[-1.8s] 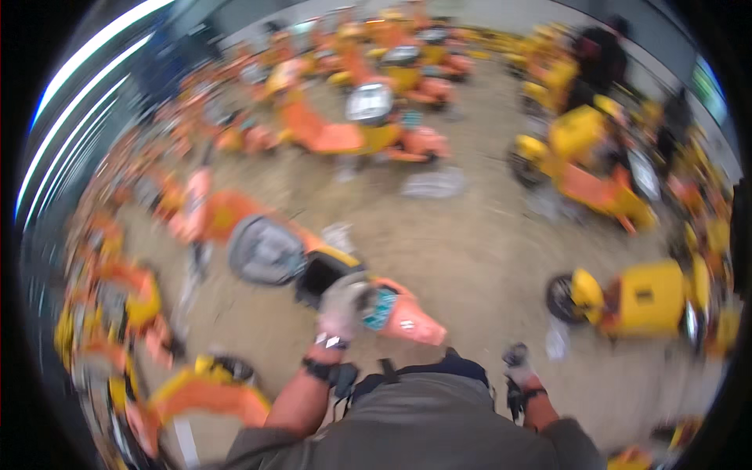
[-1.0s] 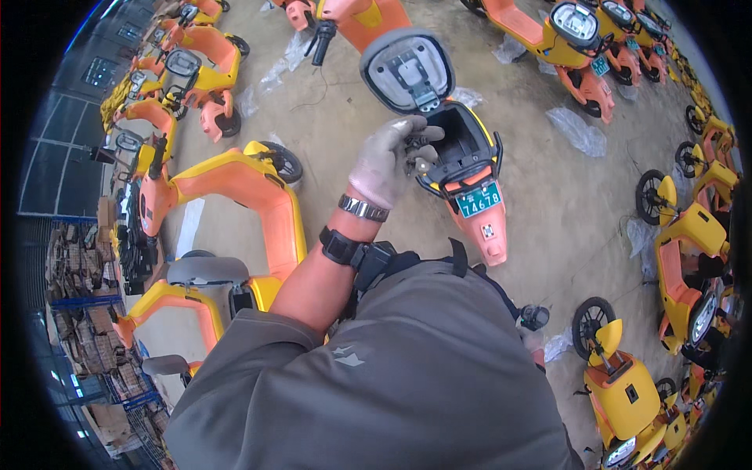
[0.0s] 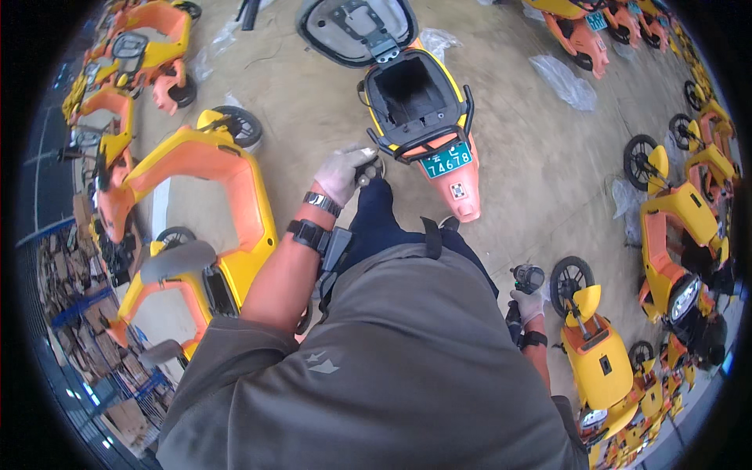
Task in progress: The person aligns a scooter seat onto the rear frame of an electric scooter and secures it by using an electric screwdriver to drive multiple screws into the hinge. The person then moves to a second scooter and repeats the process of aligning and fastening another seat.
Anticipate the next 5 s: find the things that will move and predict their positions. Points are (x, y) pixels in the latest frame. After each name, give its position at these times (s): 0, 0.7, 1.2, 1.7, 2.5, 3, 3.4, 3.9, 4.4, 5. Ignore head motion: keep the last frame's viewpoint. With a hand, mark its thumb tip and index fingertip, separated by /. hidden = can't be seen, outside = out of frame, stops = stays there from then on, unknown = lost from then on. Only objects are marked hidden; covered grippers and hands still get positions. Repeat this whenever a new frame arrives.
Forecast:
cordless electric screwdriver: (525, 282) (485, 279) (484, 297) (484, 290) (495, 275) (519, 142) (450, 135) (445, 155) (449, 166) (453, 160)
left hand: (373, 151)/(379, 153) (424, 142)/(423, 139) (429, 136)/(427, 133) (431, 134)/(428, 136) (442, 134)/(431, 138) (381, 113)/(373, 122) (300, 123)/(293, 133) (283, 89)/(274, 95) (277, 90)/(269, 96) (275, 100)/(269, 106)
right hand: (512, 294)/(516, 289) (468, 290)/(469, 289) (467, 307)/(468, 305) (468, 301)/(470, 298) (480, 288)/(482, 284) (500, 160)/(501, 147) (429, 131)/(430, 133) (425, 148)/(426, 148) (429, 157)/(431, 159) (432, 155)/(435, 157)

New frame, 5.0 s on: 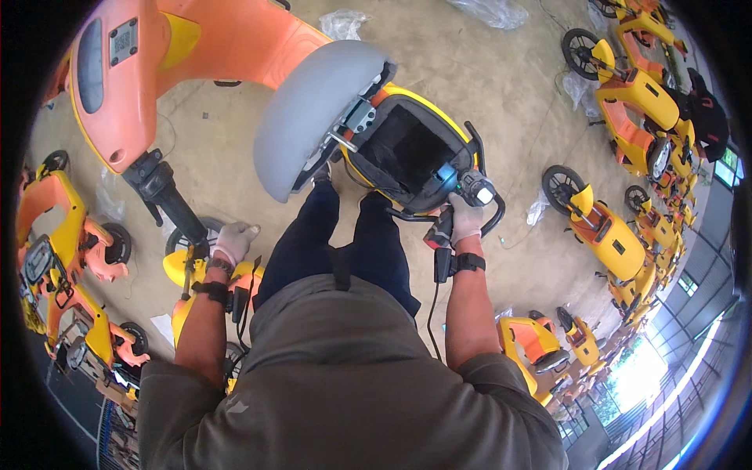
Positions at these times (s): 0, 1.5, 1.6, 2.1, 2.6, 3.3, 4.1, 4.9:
cordless electric screwdriver: (471, 192) (449, 218) (448, 218) (445, 219) (443, 223) (439, 223) (474, 197) (476, 190)
left hand: (257, 228)/(250, 234) (253, 237)/(246, 242) (253, 236)/(246, 242) (257, 240)/(250, 244) (257, 242)/(250, 248) (257, 248)/(251, 251) (256, 244)/(249, 248) (262, 243)/(255, 248)
right hand: (451, 195)/(452, 193) (428, 226)/(428, 223) (428, 226)/(427, 222) (426, 229)/(428, 227) (423, 232)/(427, 230) (425, 238)/(435, 225) (451, 200)/(454, 197) (453, 196)/(455, 195)

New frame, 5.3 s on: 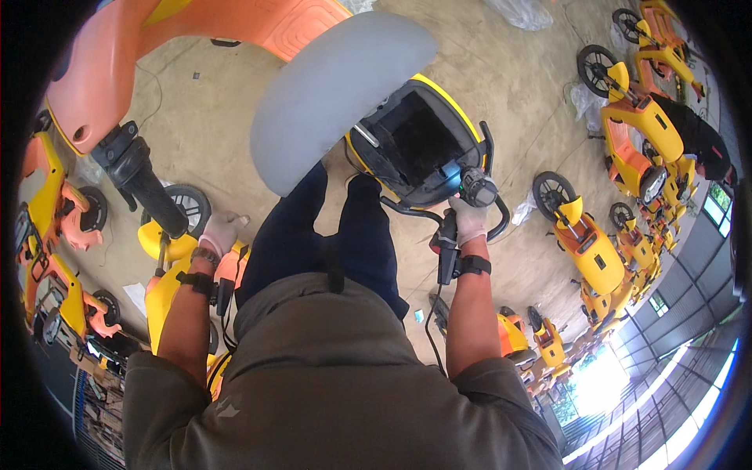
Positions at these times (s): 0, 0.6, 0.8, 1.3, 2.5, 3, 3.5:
cordless electric screwdriver: (475, 190) (464, 189) (463, 193) (479, 258) hidden (542, 263) (529, 274)
dark gray plastic bin: hidden hidden hidden hidden (344, 291) (336, 276) (345, 236)
left hand: (247, 221)/(240, 224) (242, 222)/(235, 225) (248, 202)/(243, 208) (309, 210)/(316, 208) (378, 289)/(373, 290) (375, 270)/(368, 273) (335, 270)/(335, 268)
right hand: (449, 199)/(458, 192) (439, 194)/(445, 184) (441, 207)/(443, 194) (467, 283)/(463, 270) (512, 261)/(513, 254) (531, 276)/(533, 268) (519, 285)/(522, 274)

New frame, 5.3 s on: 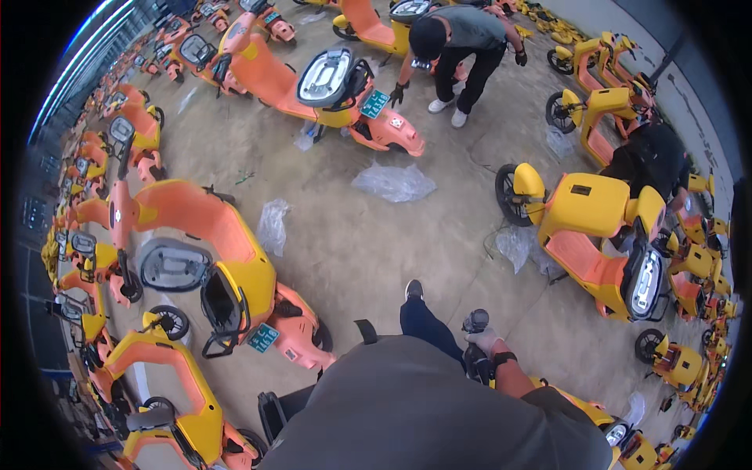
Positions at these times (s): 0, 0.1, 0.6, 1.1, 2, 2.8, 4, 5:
cordless electric screwdriver: (476, 325) (473, 308) (478, 257) (507, 295) (423, 197) (438, 141) (376, 68) (377, 48)
dark gray plastic bin: (282, 411) (282, 413) (299, 366) (272, 239) (299, 215) (281, 178) stops
gray scooter seat with white underside: (325, 76) (325, 76) (325, 76) (325, 76) (325, 76) (325, 76) (330, 96) (288, 29)
left hand: (284, 430)/(280, 431) (288, 423)/(284, 424) (289, 387)/(284, 390) (271, 240)/(268, 241) (301, 227)/(297, 224) (309, 134)/(309, 141) (314, 149)/(314, 155) (263, 22)/(256, 23)
right hand: (465, 338)/(469, 337) (463, 321)/(466, 321) (469, 271)/(470, 271) (497, 305)/(497, 303) (416, 206)/(420, 207) (430, 148)/(433, 150) (363, 78)/(365, 77) (367, 58)/(371, 53)

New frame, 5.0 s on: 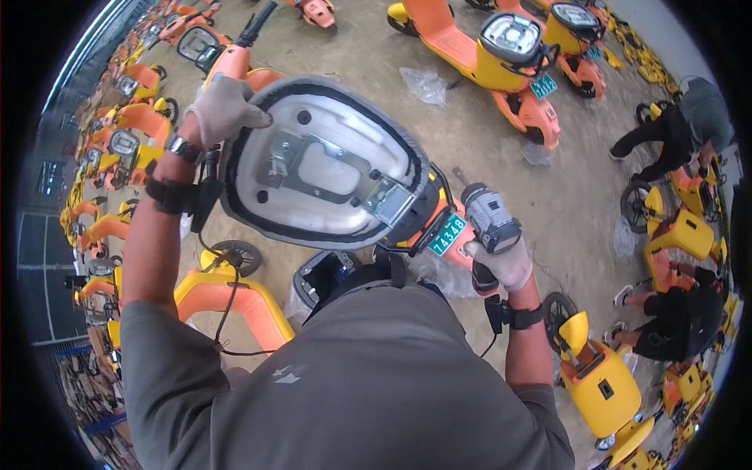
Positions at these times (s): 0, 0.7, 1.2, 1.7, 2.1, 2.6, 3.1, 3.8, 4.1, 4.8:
cordless electric screwdriver: (489, 221) (490, 270) (451, 252) (365, 143) (371, 146) (368, 176) (379, 176) (398, 178) (400, 143) (443, 145)
gray scooter seat with white underside: (320, 164) (296, 183) (270, 215) (281, 191) (274, 185) (280, 210) (296, 204) (315, 187) (300, 145) (343, 109)
left hand: (263, 115)/(248, 114) (238, 164)/(226, 164) (209, 216)/(203, 215) (233, 180)/(230, 170) (224, 168)/(229, 156) (232, 188)/(232, 179) (339, 258)/(341, 246) (362, 262)/(352, 264) (313, 240)/(321, 236) (319, 209)/(326, 206)
right hand: (469, 249)/(476, 221) (476, 289)/(476, 274) (444, 276)/(454, 236) (365, 183)/(373, 119) (364, 185)/(386, 127) (369, 210)/(384, 156) (374, 207)/(390, 165) (385, 209)/(409, 174) (382, 176)/(387, 141) (413, 169)/(424, 133)

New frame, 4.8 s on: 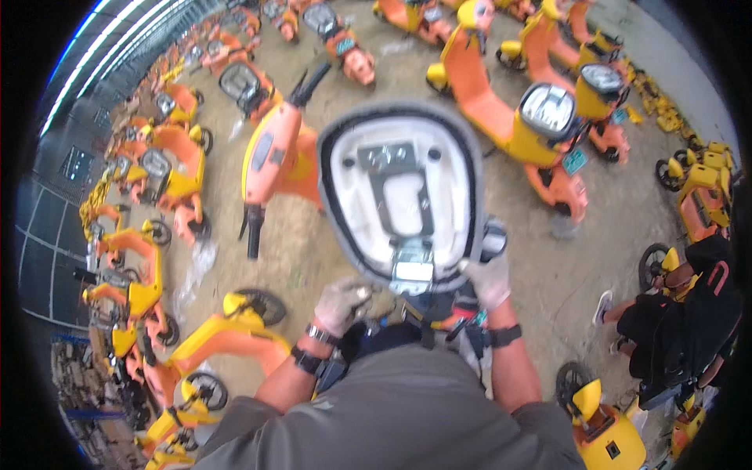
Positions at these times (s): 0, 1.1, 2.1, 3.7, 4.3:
cordless electric screwdriver: (492, 241) (508, 241) (511, 248) (499, 274) (473, 258)
gray scooter seat with white underside: (401, 196) (398, 185) (402, 186) (376, 225) (368, 257)
left hand: (367, 291)/(372, 287) (423, 304)/(429, 293) (357, 283)/(364, 281) (387, 336)/(392, 322) (292, 235)/(289, 186)
right hand: (462, 263)/(475, 227) (476, 268)/(491, 233) (479, 271)/(501, 230) (463, 301)/(475, 257) (458, 293)/(464, 246)

